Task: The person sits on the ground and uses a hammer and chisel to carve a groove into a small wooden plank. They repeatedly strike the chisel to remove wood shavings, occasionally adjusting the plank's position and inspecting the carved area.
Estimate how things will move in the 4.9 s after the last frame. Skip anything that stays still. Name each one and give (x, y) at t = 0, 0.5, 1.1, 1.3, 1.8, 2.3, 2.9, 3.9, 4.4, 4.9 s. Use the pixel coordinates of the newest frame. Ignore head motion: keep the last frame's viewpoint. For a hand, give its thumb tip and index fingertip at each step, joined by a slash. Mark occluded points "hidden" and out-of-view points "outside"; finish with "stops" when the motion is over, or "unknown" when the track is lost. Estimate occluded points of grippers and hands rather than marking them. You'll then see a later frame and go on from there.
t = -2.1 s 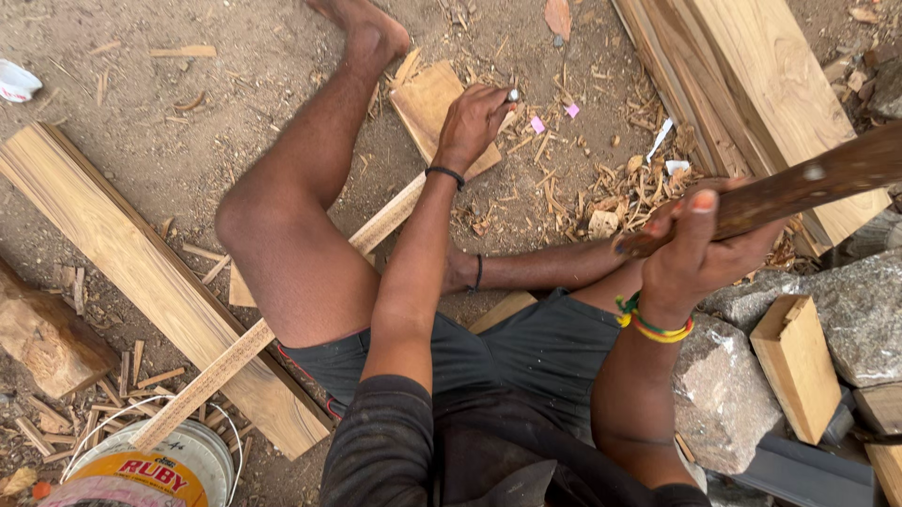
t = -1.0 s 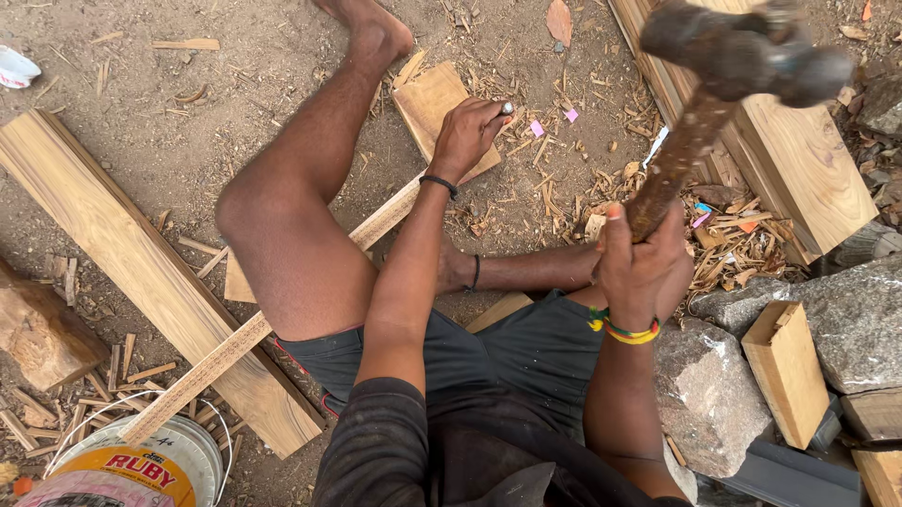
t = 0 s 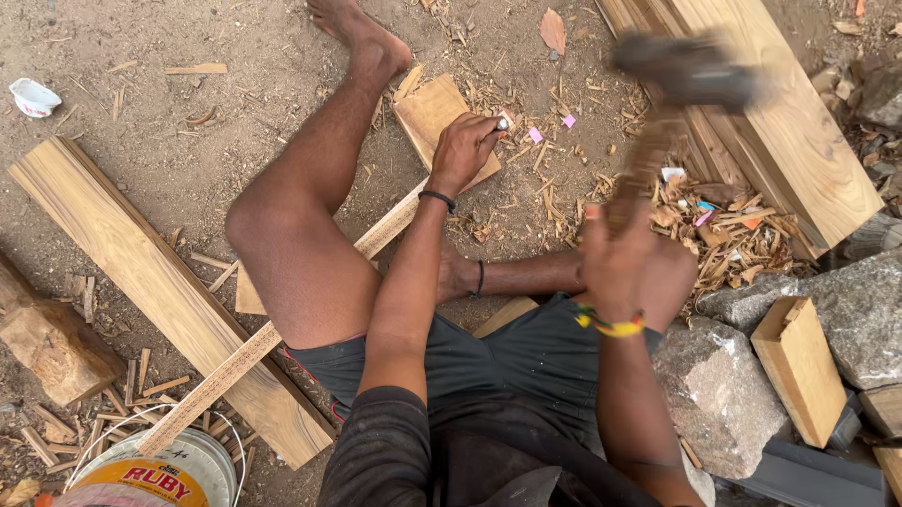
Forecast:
wooden-handled hammer: (648, 155) (667, 154) (543, 192) (558, 189) (535, 248) (519, 259) (528, 259) (859, 217) (566, 169) (750, 159)
metal chisel: (498, 127) (493, 121) (498, 127) (494, 134) (481, 130) (487, 103) (507, 119) (513, 120) stops
left hand: (499, 136)/(501, 127) (495, 128)/(498, 121) (499, 134)/(503, 122) (501, 139)/(499, 132) (486, 139)/(486, 129) (496, 109)/(496, 101) (514, 126)/(512, 115) stops
right hand: (588, 202)/(616, 197) (610, 217)/(626, 217) (553, 234)/(570, 216) (553, 237)/(566, 234) (519, 262)/(521, 265) (507, 271)/(514, 286) (517, 269)/(521, 261) (742, 209)/(852, 197) (572, 211)/(589, 184) (662, 192)/(694, 169)

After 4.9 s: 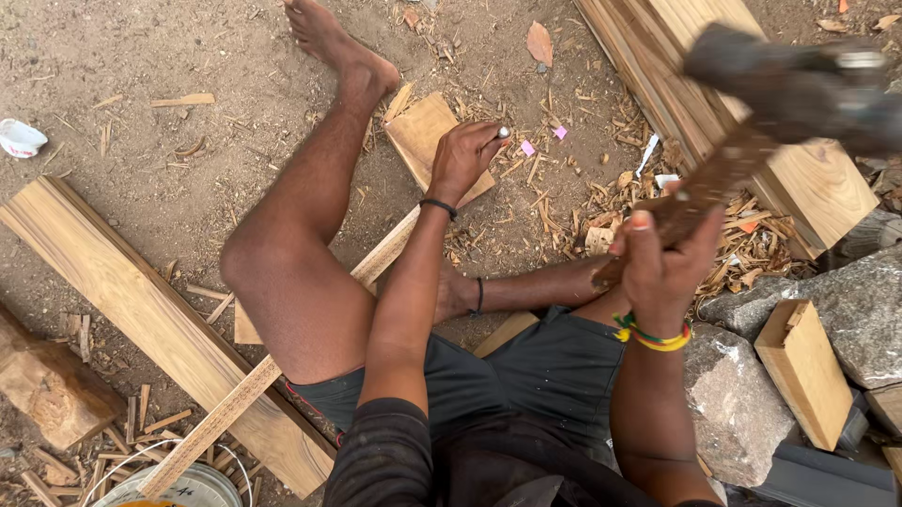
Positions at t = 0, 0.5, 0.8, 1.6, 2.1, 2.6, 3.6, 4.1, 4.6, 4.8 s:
wooden-handled hammer: (726, 169) (576, 173) (563, 173) (626, 170) (630, 183) (753, 186) (701, 174) (572, 196) (594, 253) (613, 239)
metal chisel: (499, 135) (500, 134) (497, 141) (500, 138) (488, 138) (494, 138) (495, 137) (462, 112) (463, 140) (469, 141)
left hand: (504, 140)/(502, 129) (504, 142)/(504, 126) (501, 143)/(502, 135) (502, 147)/(500, 136) (497, 145)/(495, 139) (498, 145)/(496, 139) (500, 144)/(499, 136) (472, 128)/(472, 121) (474, 142)/(473, 132) (474, 147)/(476, 139)
right hand: (643, 204)/(673, 181) (560, 206)/(582, 189) (555, 215)/(570, 194) (587, 207)/(620, 193) (589, 221)/(599, 212) (670, 208)/(692, 201) (637, 207)/(652, 202) (569, 241)/(583, 230) (573, 270)/(579, 267) (585, 263)/(591, 260)

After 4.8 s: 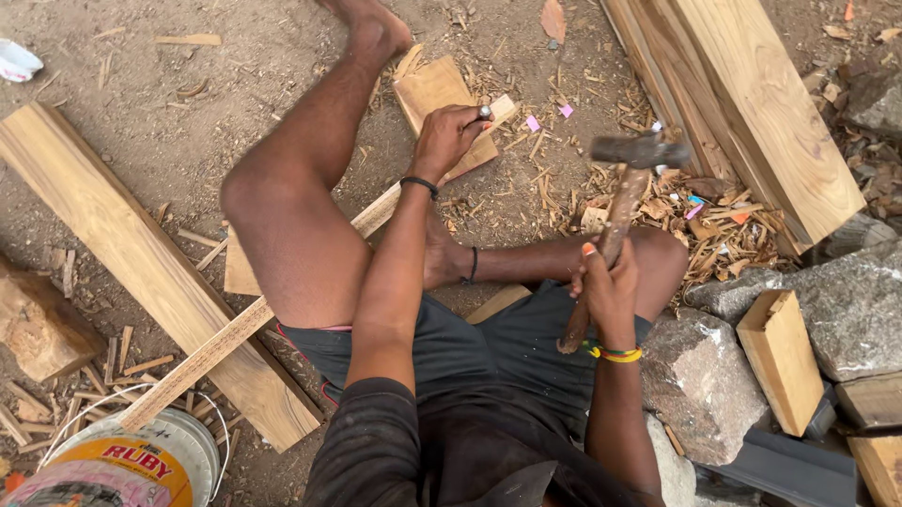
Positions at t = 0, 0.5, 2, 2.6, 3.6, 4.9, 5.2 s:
wooden-handled hammer: (619, 223) (608, 183) (703, 249) stops
metal chisel: (479, 115) (490, 112) (482, 136) hidden (604, 252) hidden hidden
long knotted wooden plank: (358, 227) (358, 227) (358, 227) (358, 227) (295, 236) (417, 70) (574, 157)
left hand: (484, 122)/(486, 114) (495, 124)/(493, 118) (501, 145)/(486, 128) (544, 287)/(552, 254) (295, 277)/(260, 269) (416, 77)/(423, 55) (491, 114)/(516, 58)
right hand: (588, 245)/(594, 243) (575, 217)/(586, 219) (551, 169)/(560, 150) (569, 234)/(555, 229) (615, 231)/(594, 231) (656, 184)/(637, 158) (773, 273)/(767, 258)

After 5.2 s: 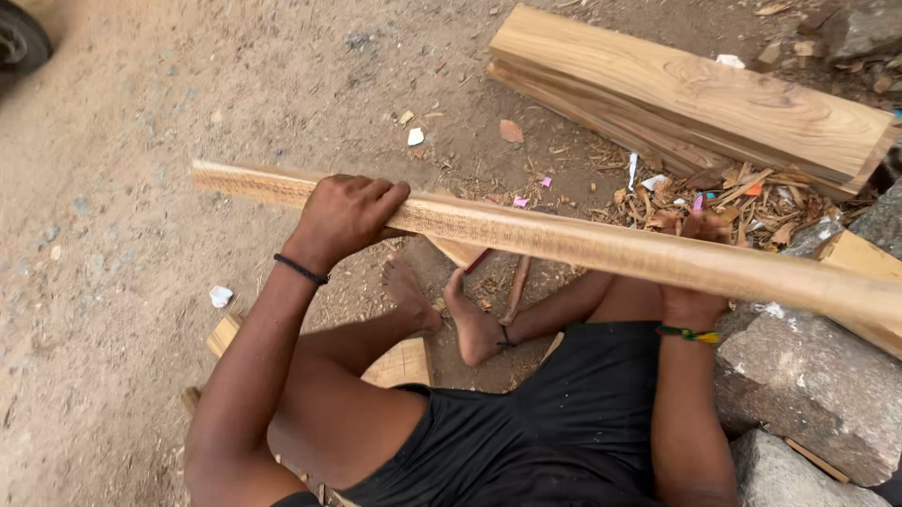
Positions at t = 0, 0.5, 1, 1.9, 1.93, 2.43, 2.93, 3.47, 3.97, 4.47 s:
long knotted wooden plank: (521, 234) (553, 230) (588, 284) (681, 264) (691, 270) (759, 250) (860, 225) (900, 172) (889, 196) outside
left hand: (401, 226)/(396, 193) (479, 217)/(450, 203) (511, 344)/(498, 356) (570, 280)/(568, 297) (573, 282)/(571, 299) (516, 333)/(531, 315) (714, 330)/(717, 313) (805, 236)/(781, 242) (806, 241)/(796, 254) outside
right hand: (755, 240)/(725, 230) (802, 224)/(776, 188) (734, 208)/(705, 189) (693, 257)/(647, 222) (700, 262)/(653, 224) (801, 251)/(755, 203) (893, 314)/(871, 287) outside outside outside

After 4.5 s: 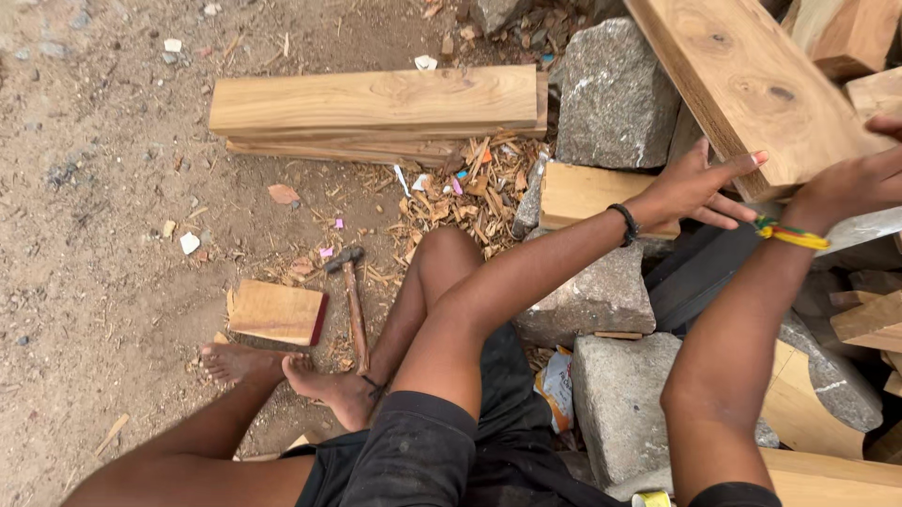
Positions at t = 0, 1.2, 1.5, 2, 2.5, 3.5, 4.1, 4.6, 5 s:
metal chisel: hidden hidden (509, 137) (365, 271) (403, 280) (410, 208) (397, 78) (385, 105) (383, 134)
long pale wooden plank: (375, 101) (375, 101) (375, 101) (375, 101) (375, 101) (375, 101) (387, 92) (350, 89) (358, 114)
left hand: (758, 151)/(731, 135) (425, 236)/(416, 215) (355, 295)/(310, 240) (241, 378)/(164, 319) (263, 395)/(192, 341) (140, 299)/(63, 283) (358, 290)/(350, 289) (350, 207)/(318, 175) (342, 217)/(316, 194)
right hand: outside/(885, 121) (666, 17)/(647, 27) (488, 132)/(485, 135) (365, 277)/(365, 267) (402, 282)/(405, 276) (398, 209)/(401, 205) (393, 80)/(398, 78) (375, 104)/(377, 104) (377, 132)/(371, 120)

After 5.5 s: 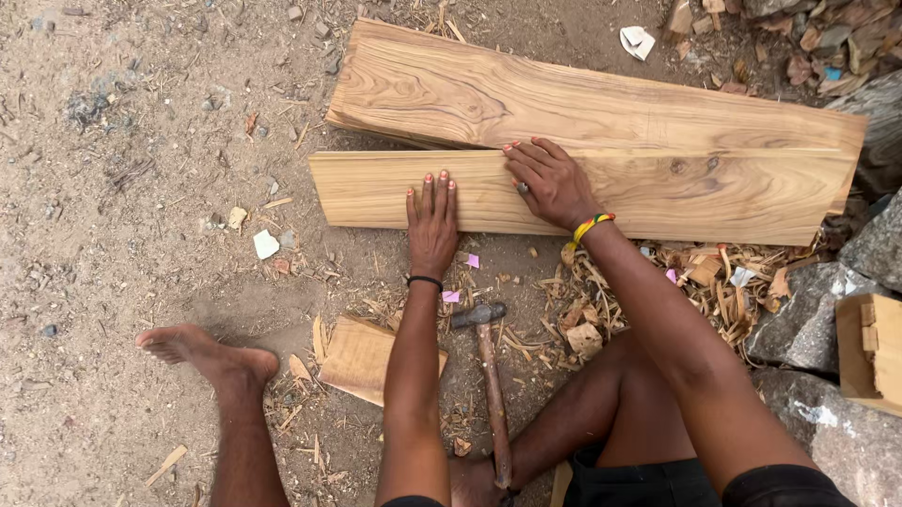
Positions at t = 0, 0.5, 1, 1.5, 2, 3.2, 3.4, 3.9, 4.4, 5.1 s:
metal chisel: (523, 187) (589, 213) (680, 174) (539, 218) (451, 288) (420, 322) (401, 375) (394, 391) (363, 368) (320, 335)
long pale wooden plank: (585, 194) (601, 177) (644, 209) outside outside outside outside outside outside outside
left hand: (439, 216)/(450, 179) (439, 214)/(464, 175) (479, 237)/(467, 198) (433, 405)/(409, 371) (426, 466)/(405, 443) (437, 506)/outside outside outside outside outside
right hand: (515, 181)/(509, 166) (575, 201)/(570, 183) (675, 149)/(670, 151) (521, 210)/(535, 219) (432, 283)/(446, 285) (399, 319)/(412, 320) (388, 377)/(399, 374) (384, 396)/(398, 394) (365, 462)/(374, 454) (311, 342)/(307, 333)

